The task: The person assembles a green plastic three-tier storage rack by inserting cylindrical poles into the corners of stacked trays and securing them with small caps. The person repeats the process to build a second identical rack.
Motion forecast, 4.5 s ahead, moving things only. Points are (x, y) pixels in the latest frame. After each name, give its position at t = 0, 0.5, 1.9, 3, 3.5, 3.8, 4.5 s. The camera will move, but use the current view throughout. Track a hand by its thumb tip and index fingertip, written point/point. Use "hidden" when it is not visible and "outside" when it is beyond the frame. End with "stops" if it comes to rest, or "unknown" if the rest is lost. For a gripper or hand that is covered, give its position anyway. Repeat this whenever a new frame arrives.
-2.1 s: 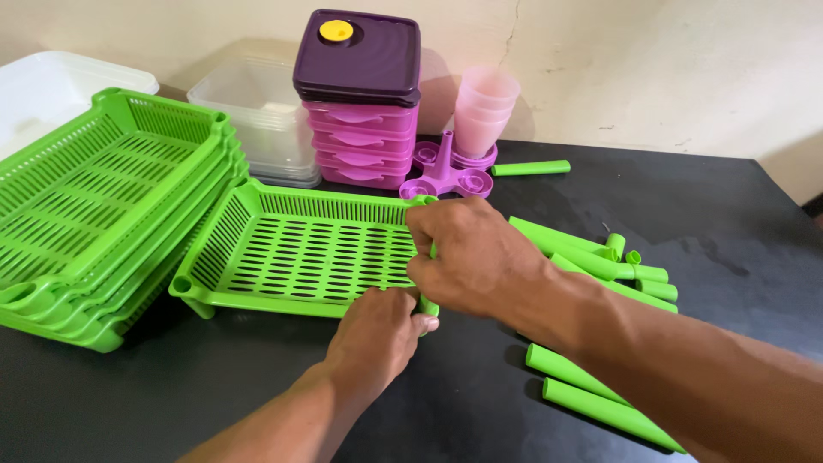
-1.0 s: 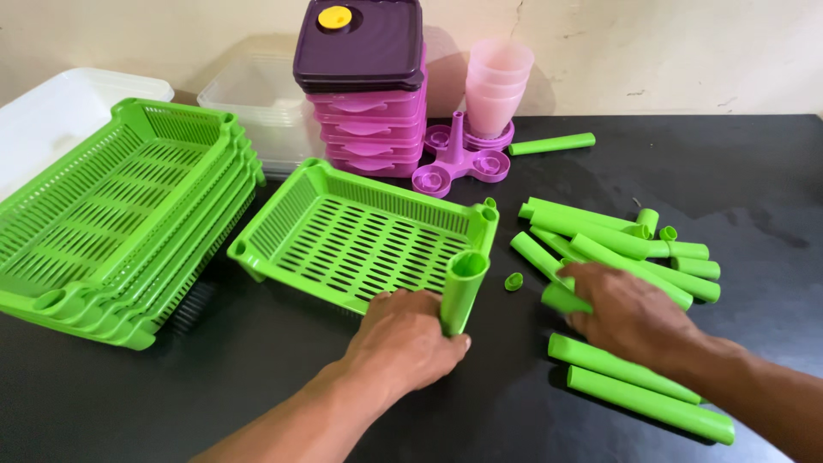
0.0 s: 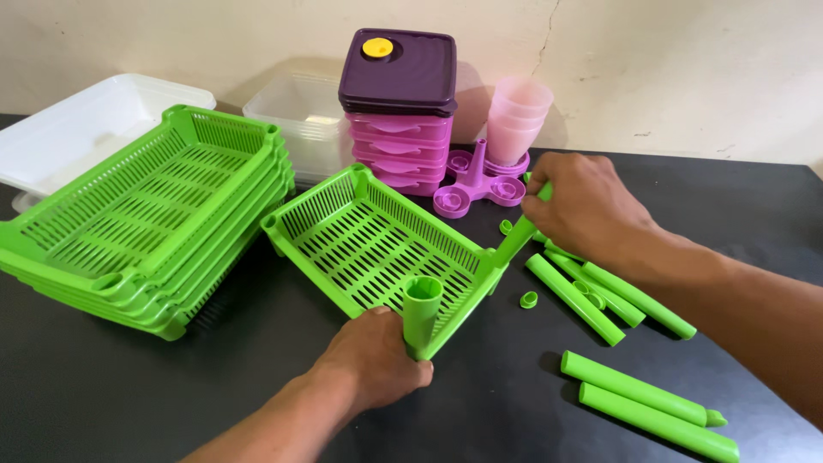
green slotted tray: (383, 253) (381, 251) (351, 258) (367, 261) (357, 275) (357, 287) (367, 281)
green plastic pole: (420, 313) (434, 317) (327, 322) (228, 277) (212, 295) (207, 320) (206, 314)
green plastic pole: (522, 229) (504, 236) (487, 227) (226, 178) (226, 183) (221, 194) (233, 183)
green plastic pole: (633, 388) (633, 388) (662, 300) (546, 245) (543, 244) (538, 241) (518, 251)
left hand: (420, 369)/(408, 362) (428, 366)/(413, 358) (515, 263)/(490, 234) (379, 364)/(359, 359) (493, 307)/(484, 264) (470, 311)/(484, 273) (456, 326)/(487, 295)
right hand: (529, 202)/(537, 191) (500, 202)/(502, 189) (623, 250)/(627, 222) (559, 202)/(569, 212) (553, 202)/(559, 209) (536, 205)/(547, 204) (482, 152)/(491, 156)

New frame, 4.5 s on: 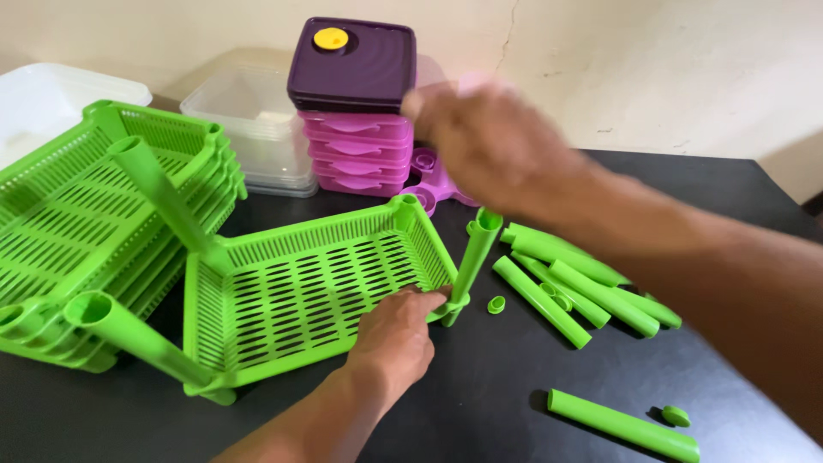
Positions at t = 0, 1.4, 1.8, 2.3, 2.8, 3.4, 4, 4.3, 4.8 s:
green slotted tray: (321, 293) (325, 273) (336, 315) (345, 324) (346, 327) (374, 309) stops
green slotted tray: (77, 212) (77, 212) (77, 212) (77, 212) (77, 212) (77, 212) (77, 212) (96, 199) (93, 233)
stack of green trays: (96, 270) (96, 270) (96, 270) (96, 270) (96, 270) (96, 270) (96, 270) (88, 286) (76, 336)
green plastic pole: (139, 341) (167, 210) (135, 288) (136, 308) (155, 332) (149, 295) stops
green plastic pole: (165, 197) (281, 135) (243, 174) (243, 179) (235, 199) (218, 171) stops
green plastic pole: (473, 257) (364, 337) (449, 388) (484, 403) (497, 377) (490, 370) stops
green plastic pole: (540, 301) (526, 215) (505, 221) (497, 233) (483, 227) stops
left hand: (416, 334)/(447, 300) (322, 406)/(350, 352) (391, 422)/(402, 415) (416, 436)/(413, 364) (433, 424)/(414, 370) (393, 314)/(388, 290) outside outside outside
right hand: (429, 159)/(441, 161) (512, 214)/(505, 222) (484, 235)/(488, 238) (479, 255)/(489, 259) (429, 93)/(462, 125) (418, 104)/(443, 102) (98, 186)/(136, 179) (66, 270)/(125, 298) (142, 277)/(169, 297)

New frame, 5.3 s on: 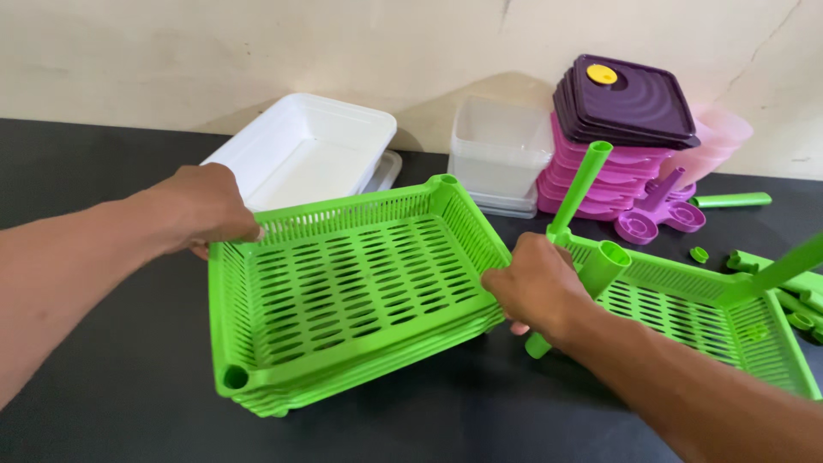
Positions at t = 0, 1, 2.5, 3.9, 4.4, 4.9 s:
green slotted tray: (358, 283) (359, 291) (740, 219) (701, 240) (663, 255) (674, 245)
stack of green trays: (366, 354) (303, 302) stops
left hand: (257, 236)/(224, 227) (261, 224)/(240, 200) (664, 261)/(641, 201) (616, 124)/(561, 142) (584, 141)/(573, 139) (621, 158)/(563, 104)
right hand: (496, 277)/(513, 296) (468, 207)/(479, 201) outside outside outside outside

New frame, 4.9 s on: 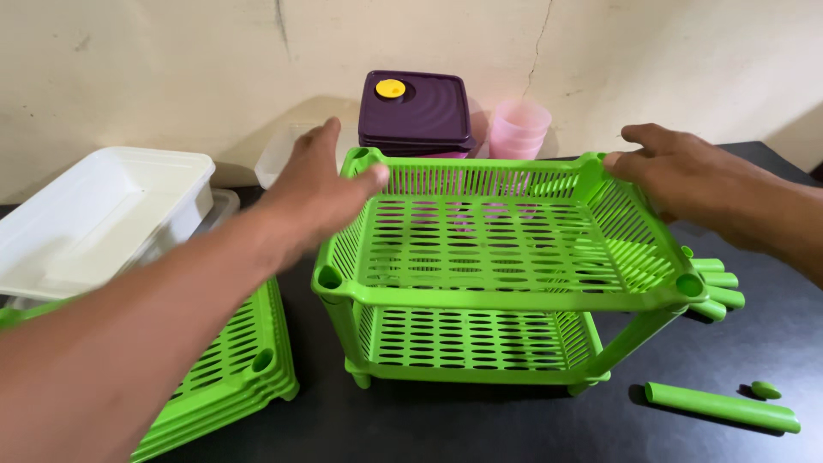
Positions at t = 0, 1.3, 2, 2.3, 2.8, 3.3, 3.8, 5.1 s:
green slotted tray: (495, 238) (504, 205) (435, 207) (433, 210) (386, 212) (322, 217) (336, 220) (342, 211)
green plastic pole: hidden (680, 302) (680, 302) (679, 299) (822, 133) (746, 144) (660, 131) (573, 177)
left hand: (376, 172)/(327, 125) (279, 311)/(261, 290) (608, 262)/(566, 239) (628, 267)/(577, 255) (569, 257)/(535, 262) (481, 261)/(441, 231) (526, 225)/(517, 209) (532, 245)/(504, 235)
right hand: (611, 169)/(636, 144) (686, 183)/(679, 186) (663, 319)/(649, 284) (664, 325)/(651, 301) (702, 144)/(671, 153) (643, 126)/(572, 131) (561, 135)/(564, 166) (445, 50)/(482, 123)

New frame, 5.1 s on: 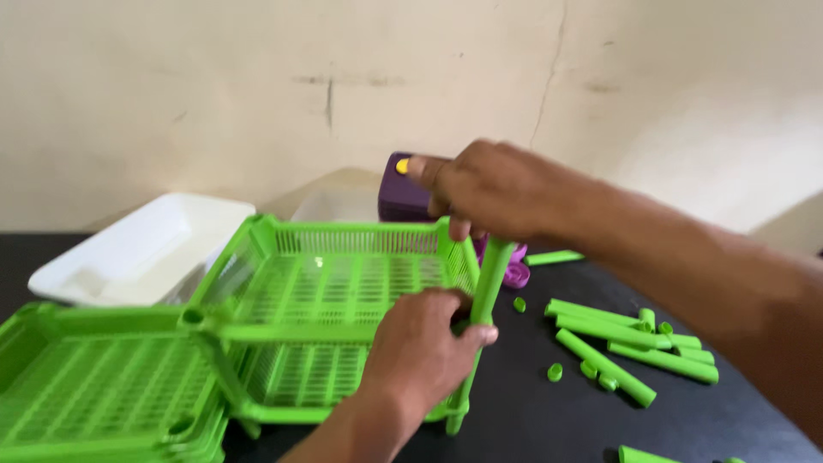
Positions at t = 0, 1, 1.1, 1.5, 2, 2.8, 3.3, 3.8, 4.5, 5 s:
green slotted tray: (328, 376) (328, 376) (328, 376) (328, 376) (445, 393) (406, 426) (429, 417) (429, 417) (405, 374) (457, 380)
green slotted tray: (341, 283) (345, 281) (334, 283) (346, 282) (368, 298) (385, 290) (385, 301) (365, 291) (402, 285) (445, 281)
green plastic pole: (225, 373) (225, 373) (225, 373) (225, 373) (262, 314) (276, 321) (336, 334) (406, 349) stops
green plastic pole: (463, 383) (463, 383) (463, 383) (463, 383) outside (457, 460) (456, 446) (456, 446) (485, 413) (572, 349)
green plastic pole: (492, 277) (507, 247) (498, 244) (503, 251) (423, 320) (487, 315) (475, 332) (475, 332) (520, 291) (618, 239)
green plastic pole: (606, 367) (585, 382) (584, 383) (604, 306) (600, 225) (551, 220) (551, 217) (547, 236) (557, 185) (538, 190)
left hand: (493, 331)/(471, 319) (525, 334)/(473, 296) (522, 319)/(471, 297) (504, 325)/(478, 311) (453, 447)/(446, 365) (463, 454)/(486, 410) (553, 292)/(564, 253) (542, 291)/(523, 266) (354, 297)/(332, 290) (441, 350)/(388, 347)
right hand: (415, 170)/(451, 222) (619, 422)/(614, 391) (624, 424)/(618, 395) (626, 327)/(629, 317) (612, 189)/(620, 194) (537, 193)/(566, 181) (530, 199)/(569, 191) (493, 136)/(511, 178) (553, 211)/(561, 218) (650, 444)/(639, 423)

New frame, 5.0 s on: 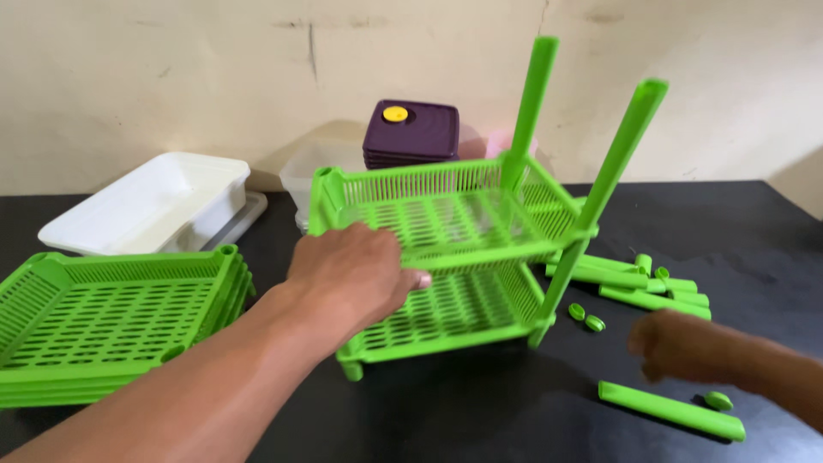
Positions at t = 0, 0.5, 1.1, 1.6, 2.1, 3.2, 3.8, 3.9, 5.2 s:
green slotted tray: (444, 311) (478, 292) (469, 275) (469, 275) (469, 275) (484, 383) (474, 374) (456, 376) (413, 281)
green slotted tray: (444, 221) (478, 206) (453, 188) (467, 184) (467, 194) (504, 227) (540, 301) (534, 295) (411, 201)
green plastic pole: (562, 278) (585, 246) (561, 238) (561, 238) (561, 238) hidden hidden hidden hidden
green plastic pole: (620, 157) (630, 141) (650, 81) (650, 81) (650, 81) (637, 87) (553, 100) (535, 97) (338, 90)
green plastic pole: (531, 103) (537, 115) (528, 40) (528, 40) (528, 40) (494, 72) (413, 113) (397, 117) (268, 147)
green plastic pole: (670, 410) (598, 375) (475, 193) (393, 139) (331, 142) (561, 239) (789, 253) (777, 232) (583, 81)
green plastic pole: (656, 302) (656, 302) (656, 302) (656, 302) (656, 302) (656, 302) (656, 302) (656, 302) (617, 186)
left hand: (429, 282)/(376, 281) (445, 262)/(422, 256) (406, 215)/(373, 110) (402, 218)/(409, 182) (423, 240)/(407, 205) (532, 392)/(517, 343) (411, 299)/(449, 290) (414, 313)/(444, 296) (568, 231)/(553, 169)
right hand: (647, 377)/(638, 358) (601, 392)/(585, 374) (506, 201)/(491, 178) (436, 114)/(439, 72) (388, 140)/(382, 83) (586, 174)/(597, 186) (581, 239)/(570, 218) (586, 227)/(578, 217) (627, 202)/(623, 183)

